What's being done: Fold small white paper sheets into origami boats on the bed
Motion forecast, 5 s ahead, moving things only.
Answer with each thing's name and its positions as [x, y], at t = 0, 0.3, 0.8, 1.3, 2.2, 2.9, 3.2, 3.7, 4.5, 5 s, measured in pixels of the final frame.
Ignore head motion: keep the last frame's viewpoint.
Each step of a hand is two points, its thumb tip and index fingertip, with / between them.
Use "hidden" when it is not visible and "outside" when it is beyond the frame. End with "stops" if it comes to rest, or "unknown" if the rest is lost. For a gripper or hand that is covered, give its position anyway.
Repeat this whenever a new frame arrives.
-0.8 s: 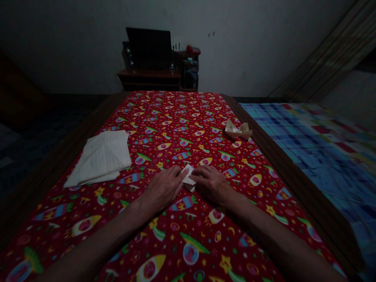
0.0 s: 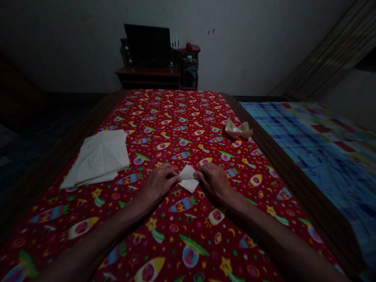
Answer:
left hand: [180, 176]/[177, 181] [178, 176]/[176, 181] [175, 173]/[174, 180] [177, 178]/[175, 181] [179, 188]/[191, 177] [180, 198]/[185, 184] [174, 198]/[181, 184] [180, 185]/[180, 186] [181, 173]/[178, 179] [184, 166]/[183, 156]

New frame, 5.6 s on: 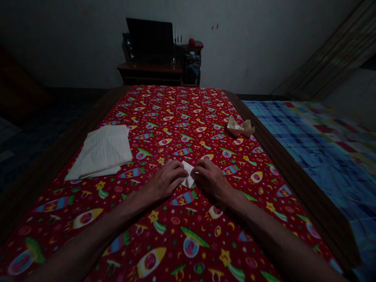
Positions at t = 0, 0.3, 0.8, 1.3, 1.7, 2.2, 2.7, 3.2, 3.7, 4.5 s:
left hand: [184, 177]/[188, 176] [184, 178]/[185, 180] [182, 179]/[183, 182] [183, 176]/[184, 178] [183, 174]/[184, 176] [180, 179]/[182, 180] [177, 172]/[175, 178] [175, 172]/[174, 176] [173, 184]/[189, 170] [171, 186]/[188, 174]
right hand: [195, 175]/[193, 176] [193, 182]/[190, 181] [195, 186]/[182, 184] [197, 189]/[191, 189] [190, 190]/[187, 184] [192, 180]/[188, 178] [189, 167]/[193, 171] [190, 166]/[194, 170] [190, 165]/[195, 169] [196, 177]/[187, 168]

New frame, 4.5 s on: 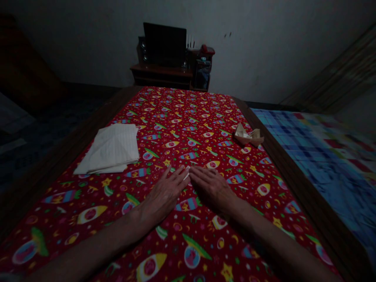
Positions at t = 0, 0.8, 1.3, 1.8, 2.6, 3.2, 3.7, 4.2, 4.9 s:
small white folded origami paper: [189, 174] [186, 174] [185, 172] [185, 170] [189, 174] [193, 177] [193, 180] [193, 178] [193, 177]
left hand: [174, 190]/[192, 179] [168, 183]/[179, 176] [180, 176]/[188, 167] [187, 173]/[192, 162] [187, 174]/[192, 162] [184, 180]/[198, 165] [189, 181]/[195, 174] stops
right hand: [200, 183]/[192, 173] [195, 181]/[196, 181] [195, 178]/[192, 175] [193, 172]/[193, 171] [195, 174]/[192, 174] [201, 179]/[196, 171] [200, 180]/[194, 172] [199, 178]/[199, 178] [198, 179]/[194, 173]

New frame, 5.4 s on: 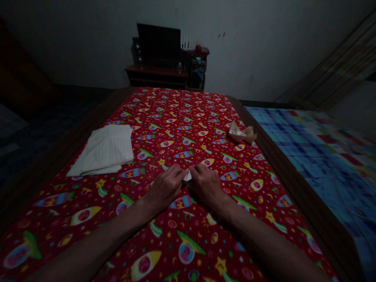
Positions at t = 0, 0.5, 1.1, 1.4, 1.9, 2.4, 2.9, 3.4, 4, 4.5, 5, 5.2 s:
left hand: [182, 179]/[188, 175] [185, 183]/[191, 176] [185, 182]/[193, 174] [184, 178]/[190, 175] [190, 187]/[195, 160] [181, 175]/[189, 167] [179, 180]/[187, 172] [183, 181]/[187, 178] [177, 188]/[188, 178] [169, 203]/[190, 190] [182, 194]/[191, 178] [176, 204]/[189, 190]
right hand: [191, 175]/[190, 172] [198, 184]/[191, 173] [199, 182]/[195, 174] [198, 180]/[195, 169] [197, 177]/[193, 173] [190, 182]/[187, 175] [191, 181]/[188, 176] [193, 182]/[194, 185] [195, 187]/[188, 178] [199, 197]/[186, 184] [197, 186]/[188, 175] [200, 196]/[186, 183]

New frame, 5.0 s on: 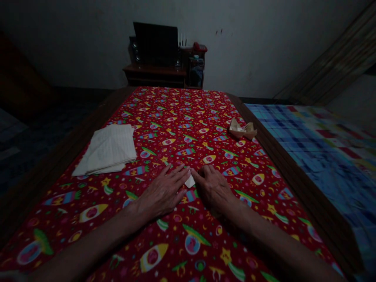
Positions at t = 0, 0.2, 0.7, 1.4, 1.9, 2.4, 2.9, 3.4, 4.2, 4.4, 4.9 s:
small white folded origami paper: [190, 180] [190, 178] [189, 178] [192, 174] [188, 173] [188, 172] [189, 172] [189, 170] [188, 165] [188, 165] [188, 162]
left hand: [185, 191]/[194, 175] [181, 200]/[193, 186] [186, 178]/[190, 173] [191, 171]/[188, 177] [188, 165]/[187, 172] [187, 163]/[187, 164] [184, 162]/[185, 165] [184, 161]/[185, 163] [178, 156]/[178, 158] [176, 155]/[176, 157] [173, 157]/[174, 159]
right hand: [200, 182]/[190, 172] [203, 192]/[190, 180] [196, 184]/[193, 183] [197, 172]/[199, 178] [191, 164]/[189, 165] [193, 166]/[192, 168] [194, 167]/[193, 170] [194, 162]/[195, 166] [201, 159]/[199, 161] [202, 158]/[200, 161] [205, 156]/[204, 159]

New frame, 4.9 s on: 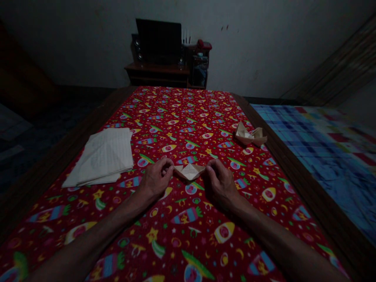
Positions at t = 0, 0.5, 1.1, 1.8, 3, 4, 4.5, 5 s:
small white folded origami paper: [190, 173] [188, 173] [189, 176] [190, 177] [186, 178] [188, 183] stops
left hand: [173, 167]/[174, 168] [182, 180]/[184, 163] [179, 175]/[180, 176] [178, 178]/[178, 178] [181, 178]/[181, 170] [187, 187]/[188, 174] [185, 186]/[186, 183] [186, 185]/[185, 185]
right hand: [209, 167]/[208, 170] [203, 181]/[197, 173] [204, 178]/[200, 175] [194, 184]/[194, 164] [198, 177]/[203, 184] [195, 186]/[196, 175] [192, 190]/[191, 180] [193, 191]/[192, 182]

